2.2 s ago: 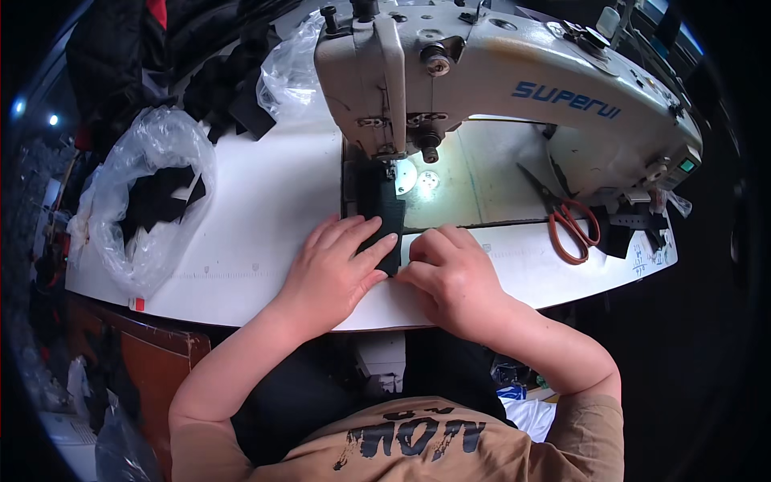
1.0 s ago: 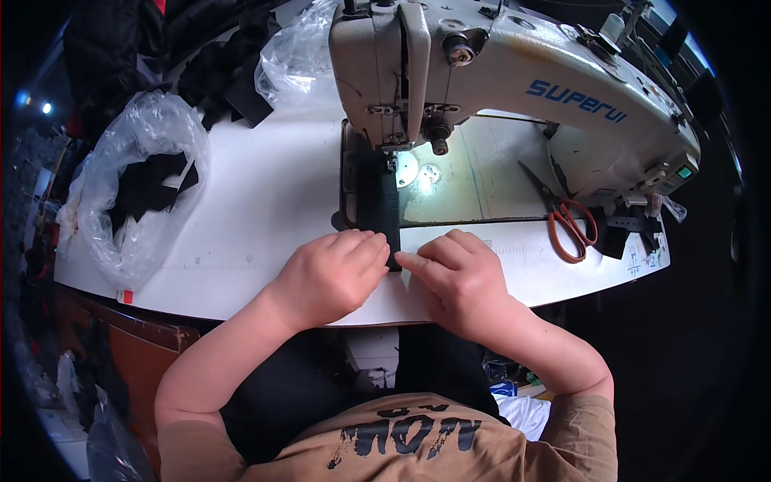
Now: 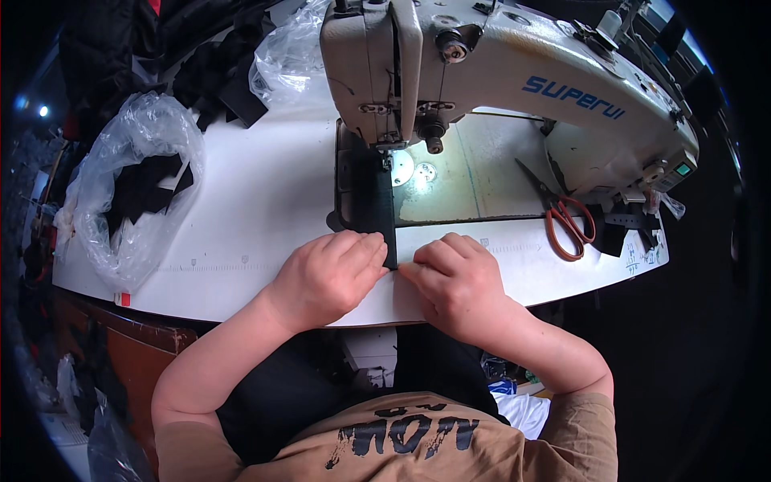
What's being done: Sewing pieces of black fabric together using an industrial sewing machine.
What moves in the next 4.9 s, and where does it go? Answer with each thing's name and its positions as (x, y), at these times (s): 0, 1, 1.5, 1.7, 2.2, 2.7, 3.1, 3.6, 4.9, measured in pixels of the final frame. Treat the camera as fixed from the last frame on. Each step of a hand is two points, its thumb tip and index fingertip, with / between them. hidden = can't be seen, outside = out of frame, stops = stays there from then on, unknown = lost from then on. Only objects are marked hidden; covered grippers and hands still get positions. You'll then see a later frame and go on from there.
long black fabric strip: (377, 202) (375, 200) (377, 183) (367, 174) (364, 160) (361, 180) (368, 183) (369, 180) (376, 245)
left hand: (374, 270)/(379, 249) (375, 267)/(377, 232) (372, 215)/(372, 180) (371, 191)/(368, 160) (369, 172)/(371, 146) (345, 199)/(337, 190) (351, 202)/(352, 183) (356, 205)/(373, 195) (368, 326)/(362, 307)
right hand: (426, 288)/(406, 269) (416, 285)/(403, 269) (422, 234)/(398, 219) (427, 219)/(394, 195) (431, 210)/(394, 179) (429, 210)/(399, 193) (430, 216)/(399, 198) (419, 221)/(392, 199) (405, 245)/(376, 224)

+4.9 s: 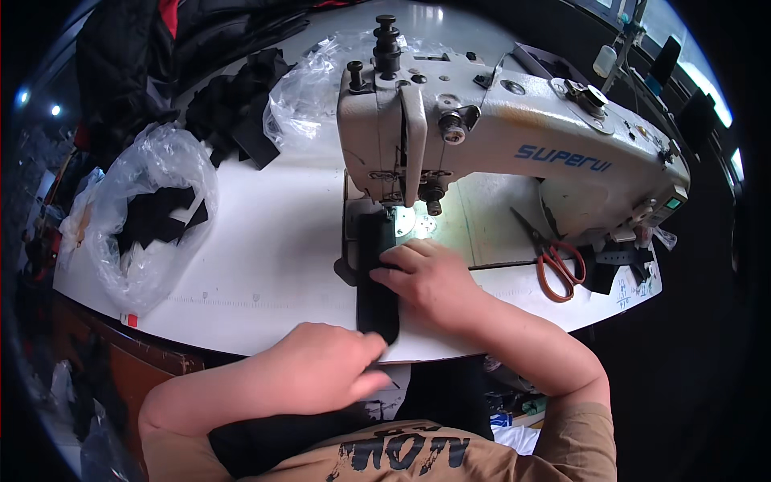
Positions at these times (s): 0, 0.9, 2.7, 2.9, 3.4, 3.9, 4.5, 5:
long black fabric strip: (377, 289) (378, 301) (453, 198) (454, 194) (440, 185) (313, 237) (225, 109) hidden
left hand: (369, 363)/(363, 345) (366, 228)/(374, 213) (342, 225)/(352, 201) (342, 221)/(353, 204) (328, 233)/(333, 214) (224, 277)/(233, 257) (221, 94)/(223, 96) (262, 225)/(263, 204)
right hand: (404, 289)/(378, 270) (400, 290)/(384, 275) (461, 229)/(447, 226) (442, 236)/(432, 240) (438, 226)/(431, 229) (435, 230)/(424, 231) (439, 232)/(427, 229) (442, 227)/(426, 223)

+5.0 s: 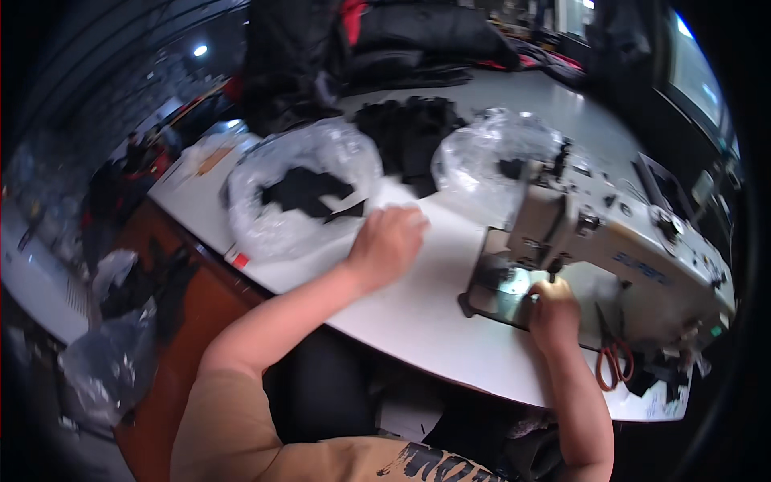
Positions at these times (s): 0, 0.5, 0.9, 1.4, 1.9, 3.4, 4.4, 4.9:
long black fabric strip: hidden hidden (159, 274) (451, 328) (453, 299) (470, 346) (471, 340) (465, 339)
stack of black fabric rectangles: hidden hidden hidden hidden hidden (536, 176) (461, 196) (463, 195)
left hand: (411, 242)/(420, 226) (176, 280)/(159, 267) (129, 245)/(130, 246) (416, 296)/(435, 290) (388, 267)/(380, 261) (527, 182)/(525, 176) (436, 212)/(425, 211) (458, 202)/(459, 176)
right hand: (543, 302)/(533, 294) (548, 293)/(542, 287) (548, 298)/(543, 291) (443, 352)/(475, 276) (523, 336)/(514, 325) (490, 339)/(496, 310) (491, 323)/(493, 303) (486, 322)/(488, 302)

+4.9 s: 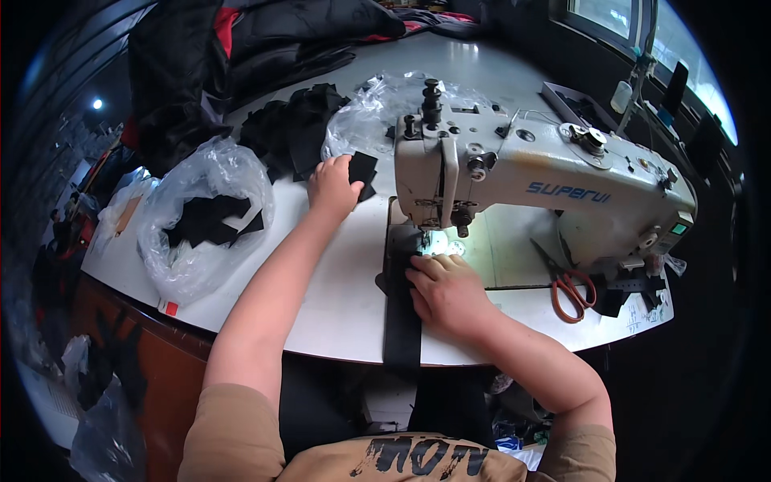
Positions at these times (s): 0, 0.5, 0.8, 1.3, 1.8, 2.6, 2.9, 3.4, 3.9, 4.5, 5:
long black fabric strip: (402, 316) (404, 319) (413, 320) (413, 319) (414, 318) (411, 321) (411, 319) (413, 317) (414, 304) (414, 295) (416, 290)
black fabric rectangle: hidden (350, 164) (401, 267) (414, 266) (415, 279) (418, 275) (419, 271) (422, 261) (424, 257) (424, 253) hidden
left hand: (358, 183)/(352, 157) (351, 182)/(340, 163) (391, 258)/(390, 233) (394, 280)/(404, 261) (393, 293)/(416, 272) (403, 283)/(416, 266) (405, 278)/(416, 262) (407, 274)/(418, 259) (406, 279)/(417, 268) (411, 276)/(418, 256) (412, 280)/(421, 263)
right hand: (418, 293)/(414, 273) (410, 304)/(418, 276) (418, 296)/(421, 267) (413, 304)/(421, 278) (417, 318)/(422, 303) (415, 316)/(418, 303) (416, 310)/(418, 297) (420, 298)/(421, 288) (417, 317)/(419, 304) (415, 314)/(416, 296) (417, 312)/(419, 297)

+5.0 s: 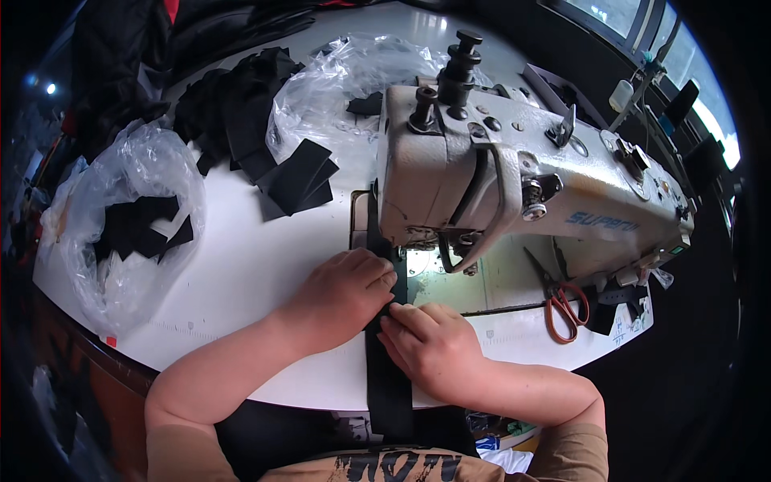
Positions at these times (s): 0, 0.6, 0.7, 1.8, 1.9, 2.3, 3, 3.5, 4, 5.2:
long black fabric strip: (385, 313) (388, 297) (389, 296) (385, 283) (386, 282) (381, 278) (382, 283) (384, 297) (388, 275) (388, 273)
small black fabric patch: (182, 233) (182, 233) (182, 233) (182, 233) (182, 233) (182, 233) (188, 224) (382, 310) (400, 319) (396, 316)
left hand: (379, 299)/(390, 278) (374, 314)/(382, 306) (375, 332)/(382, 322) (375, 339)/(361, 341) (375, 337)/(359, 341) (378, 331)/(359, 333) (176, 239)/(166, 218) (318, 297)/(344, 283) (375, 326)/(379, 320) (377, 332)/(388, 304)
right hand: (388, 339)/(390, 324) (391, 347)/(391, 333) (394, 353)/(393, 340) (403, 340)/(413, 334) (405, 339)/(413, 334) (415, 351)/(405, 341) (427, 353)/(411, 343) (419, 356)/(404, 342) (423, 365)/(413, 354) (422, 365)/(407, 350)

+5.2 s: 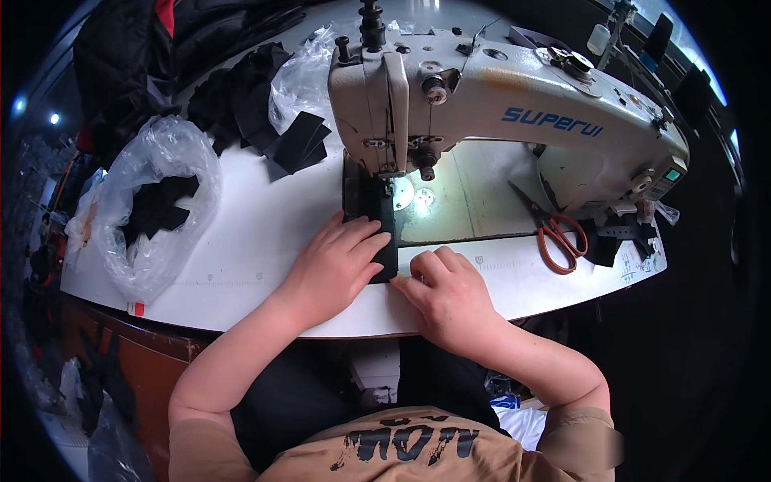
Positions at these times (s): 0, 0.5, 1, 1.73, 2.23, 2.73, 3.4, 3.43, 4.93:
long black fabric strip: (378, 211) (378, 211) (376, 214) (376, 213) (378, 213) (375, 209) (380, 205) (381, 203) (361, 202)
small black fabric patch: (385, 247) (384, 251) (380, 251) (378, 249) (380, 247) (378, 246) (377, 219) (378, 218) (367, 199)
left hand: (374, 268)/(382, 241) (381, 275)/(383, 242) (375, 267)/(382, 241) (370, 267)/(381, 238) (373, 264)/(379, 237) (374, 266)/(381, 237) (375, 237)/(378, 206) (375, 233)/(376, 201) (351, 221)/(337, 209)
right hand: (418, 299)/(401, 282) (429, 304)/(406, 283) (427, 300)/(402, 276) (429, 304)/(400, 281) (433, 303)/(404, 278) (430, 301)/(402, 273) (420, 264)/(400, 241) (419, 261)/(400, 237) (428, 229)/(406, 219)

